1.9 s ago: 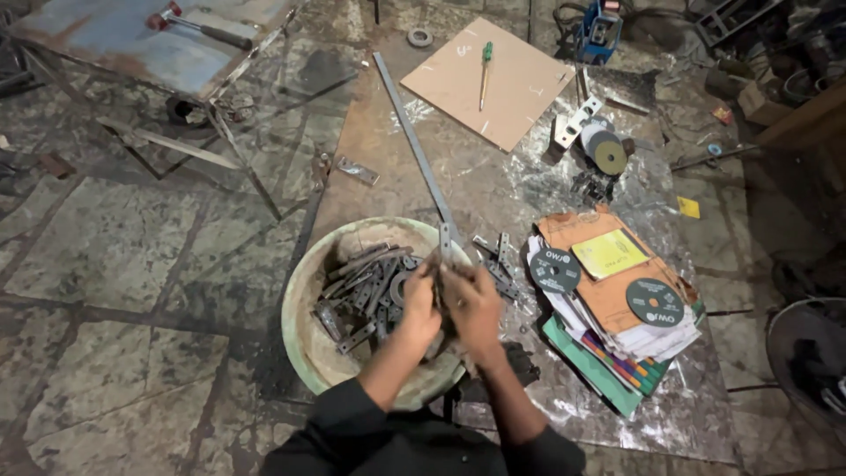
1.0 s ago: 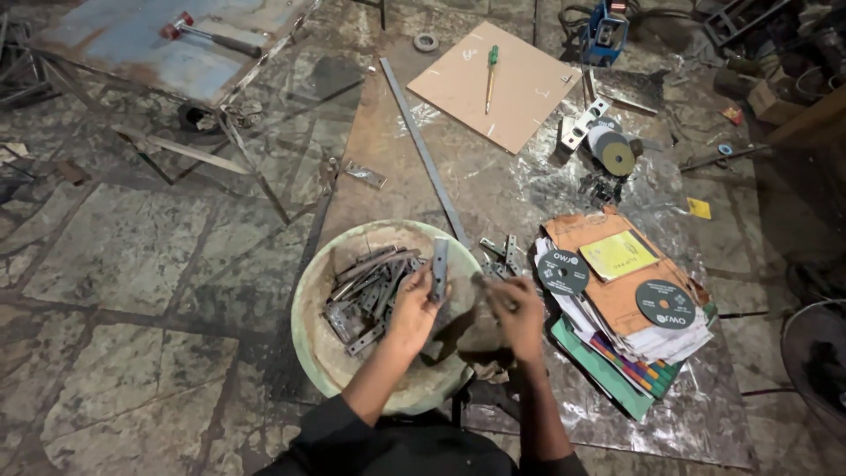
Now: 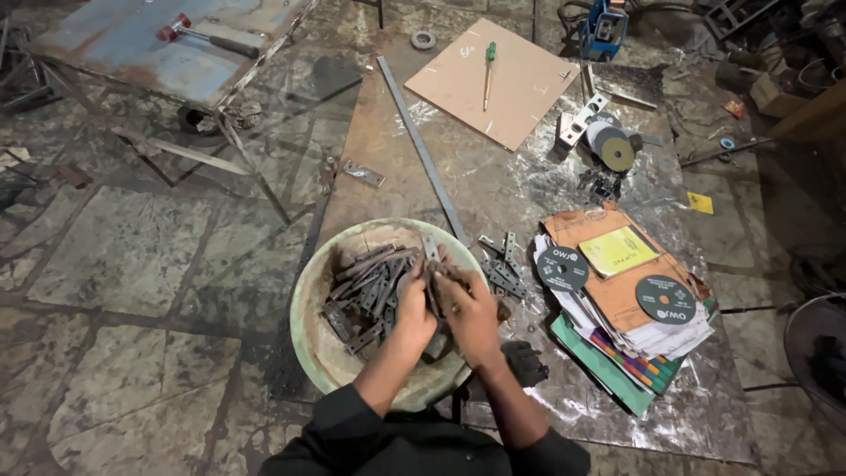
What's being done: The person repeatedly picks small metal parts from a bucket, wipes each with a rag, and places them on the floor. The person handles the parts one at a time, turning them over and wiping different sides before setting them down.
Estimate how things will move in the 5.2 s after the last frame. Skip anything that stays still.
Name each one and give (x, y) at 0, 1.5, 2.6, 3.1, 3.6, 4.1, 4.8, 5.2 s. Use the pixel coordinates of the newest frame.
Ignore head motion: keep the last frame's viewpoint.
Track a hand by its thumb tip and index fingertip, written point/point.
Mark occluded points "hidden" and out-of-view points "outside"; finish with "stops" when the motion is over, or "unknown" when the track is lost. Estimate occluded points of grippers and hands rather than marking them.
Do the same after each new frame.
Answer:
dirty brown rag: (447, 301) (481, 264) (620, 418) (591, 431) (538, 376) (536, 377) (516, 368) (456, 299)
flat metal bar with holes: (432, 262) (436, 277) (471, 287) (499, 260) hidden hidden hidden hidden
left hand: (430, 267)/(434, 247) (437, 274)/(437, 256) (469, 281)/(474, 270) (443, 260)/(440, 248) (378, 288)/(371, 279) (374, 285)/(372, 271) (370, 270)/(373, 267) (430, 252)/(433, 247)
right hand: (446, 291)/(441, 271) (483, 265)/(486, 252) (640, 410)/(649, 400) (627, 415)/(629, 406) (564, 356)/(567, 346) (566, 358)/(568, 349) (537, 341)/(539, 333) (472, 261)/(476, 248)

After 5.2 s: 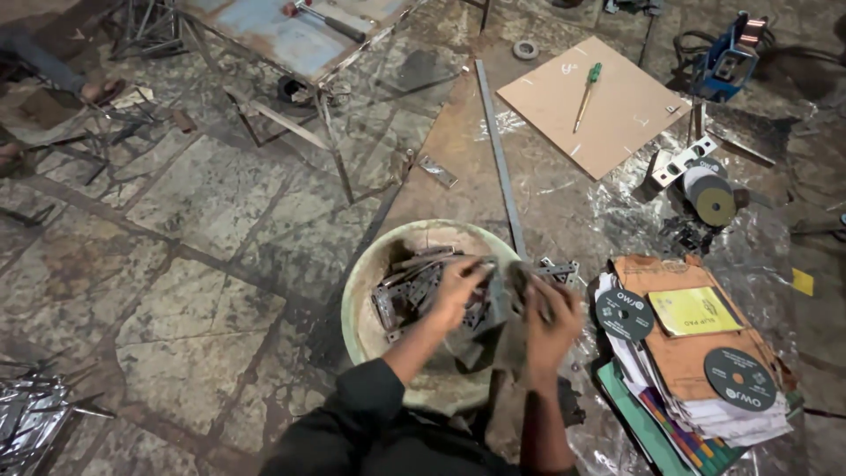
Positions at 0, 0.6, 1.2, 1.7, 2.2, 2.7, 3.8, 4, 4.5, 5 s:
dirty brown rag: (505, 324) (483, 315) (502, 320) (505, 321) (525, 323) (510, 319) (537, 323) (519, 342) (548, 343) (528, 347)
flat metal bar with holes: (478, 268) (475, 288) (490, 302) (497, 297) (514, 320) (498, 300) (533, 292) (516, 291) (516, 291) (522, 278)
left hand: (487, 269)/(491, 265) (485, 286)/(494, 279) (496, 299)/(500, 293) (498, 301)/(508, 283) (510, 313)/(519, 298) (495, 301)/(502, 285) (520, 307)/(529, 294) (515, 295)/(525, 288) (505, 274)/(517, 269) (518, 280)/(533, 272)
right hand: (530, 290)/(538, 278) (493, 304)/(498, 280) (510, 306)/(510, 286) (507, 322)/(509, 303) (529, 313)/(536, 292) (509, 314)/(514, 293) (543, 300)/(551, 280) (522, 330)/(527, 313) (586, 302)/(596, 287) (529, 317)/(534, 292)

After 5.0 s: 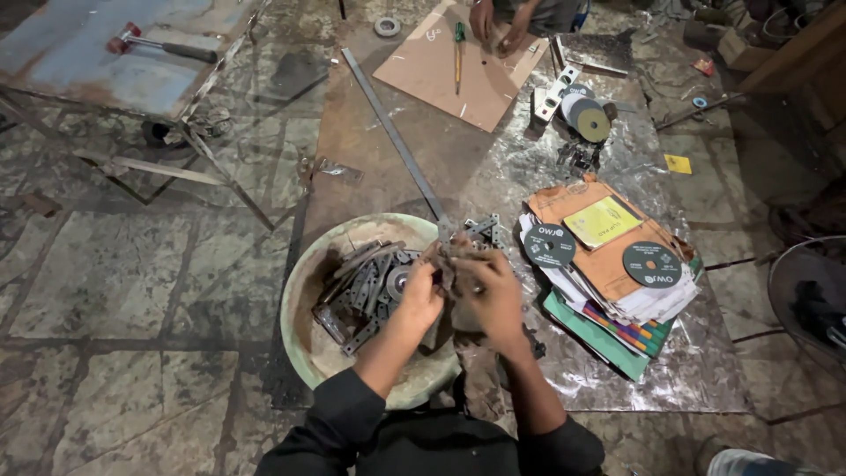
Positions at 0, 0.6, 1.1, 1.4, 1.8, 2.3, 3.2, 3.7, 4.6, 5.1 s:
dirty brown rag: (471, 311) (472, 304) (481, 316) (580, 394) (586, 427) (549, 350) (501, 352) (499, 344) (443, 318) (421, 277)
flat metal bar with holes: (443, 249) (451, 271) (469, 276) (481, 293) (478, 244) (488, 242) hidden hidden hidden hidden
steel rod: hidden hidden hidden hidden hidden hidden (356, 325) (378, 295) (424, 241) (426, 260)
left hand: (444, 250)/(456, 237) (456, 281)/(458, 253) (465, 281)/(465, 253) (473, 275)/(483, 274) (485, 251)/(477, 245) (358, 274)/(337, 262) (368, 304)/(362, 290) (374, 323)/(378, 312) (420, 302)/(425, 286) (429, 292)/(425, 288)
right hand: (463, 283)/(459, 257) (466, 262)/(461, 242) (485, 258)/(482, 242) (612, 377)/(603, 363) (621, 419)/(622, 400) (581, 321)/(582, 310) (522, 321)/(521, 309) (515, 324)/(515, 312) (426, 291)/(417, 274) (420, 261)/(420, 252)

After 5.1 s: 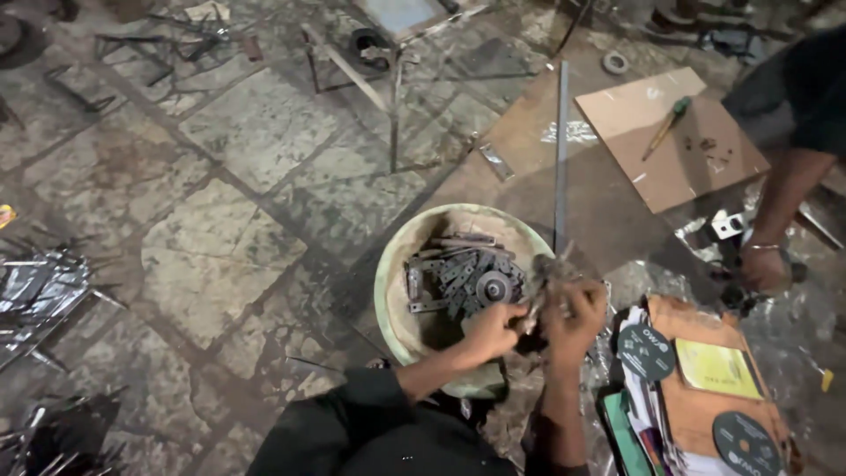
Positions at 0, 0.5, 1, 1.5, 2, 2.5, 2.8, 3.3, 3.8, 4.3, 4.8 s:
dirty brown rag: (542, 304) (563, 331) (604, 334) (546, 335) (543, 339) (550, 338) (546, 339) (582, 334) (554, 302) (545, 309) (557, 313)
steel rod: (545, 294) (551, 330) (565, 322) (563, 289) (556, 286) (577, 276) (578, 275) (512, 261) (529, 302) (532, 294) (590, 289)
left hand: (529, 321)/(525, 315) (543, 336)/(551, 339) (554, 329)/(554, 317) (578, 288)/(569, 275) (573, 291)/(572, 282) (573, 296)/(568, 300) (560, 290)/(564, 293) (509, 254)/(514, 264) (533, 288)/(528, 325) (531, 290)/(524, 321) (537, 303)/(528, 293)
right hand: (550, 291)/(557, 284) (587, 314)/(587, 299) (610, 313)/(615, 307) (551, 315)/(563, 298) (535, 330)/(546, 317) (546, 327)/(553, 318) (542, 325)/(550, 314) (597, 315)/(623, 305) (557, 291)/(563, 275) (551, 299)/(558, 279) (567, 316)/(577, 295)

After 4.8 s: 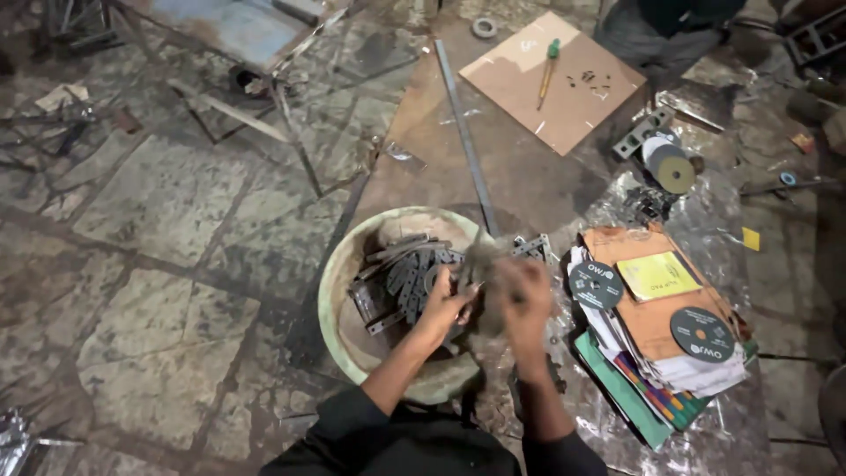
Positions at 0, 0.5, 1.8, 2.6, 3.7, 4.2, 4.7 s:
dirty brown rag: (492, 284) (497, 296) outside (562, 383) (527, 330) (481, 294) (480, 304)
steel rod: (468, 275) (479, 317) (545, 315) (550, 258) stops
dark steel rods: hidden hidden hidden (352, 306) (431, 276) (460, 286) (457, 278)
left hand: (475, 281)/(465, 273) (474, 302)/(480, 295) (546, 314)/(546, 317) (365, 279)/(361, 275) (425, 276)/(435, 286) (442, 272)/(457, 303) (447, 274)/(450, 303)
right hand: (502, 283)/(502, 262) (499, 289)/(500, 264) outside (589, 378)/(598, 362) (538, 322)/(547, 309) (476, 268)/(475, 241) (472, 272)/(473, 250)

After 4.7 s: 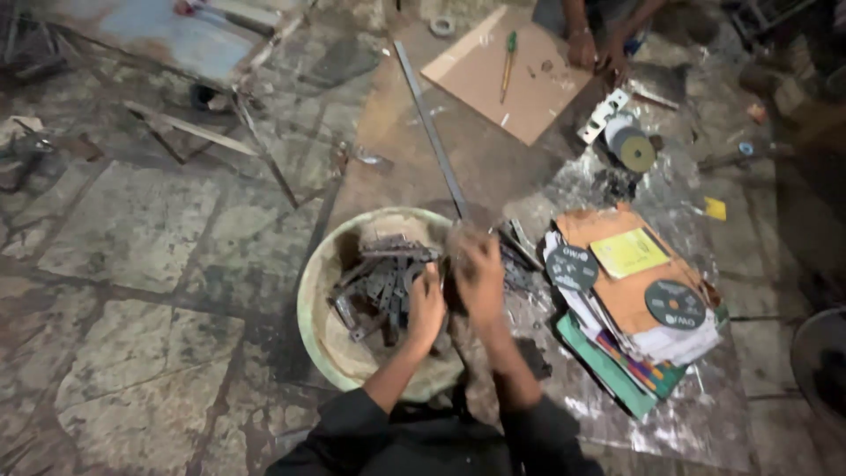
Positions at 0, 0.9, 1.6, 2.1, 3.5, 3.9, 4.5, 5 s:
dirty brown rag: (468, 297) (477, 301) (481, 309) (466, 316) (567, 352) (513, 326) (505, 301) (450, 278)
dark steel rods: (444, 271) (486, 240) (486, 261) (469, 258) (525, 256) stops
shiny steel rod: hidden hidden hidden (407, 249) (407, 249) (400, 248) (406, 289) (431, 269)
left hand: (434, 269)/(439, 296) (477, 266)/(474, 269) (459, 237)/(457, 227) (468, 230)/(482, 236) (389, 236)/(390, 231) (403, 254)/(405, 246) (409, 282)/(409, 286) (436, 277)/(436, 278)
right hand: (458, 265)/(458, 244) (492, 249)/(481, 246) (496, 260)/(483, 263) (487, 279)/(467, 277) (614, 343)/(596, 323) (547, 313)/(530, 300) (513, 290)/(531, 273) (451, 268)/(444, 247)

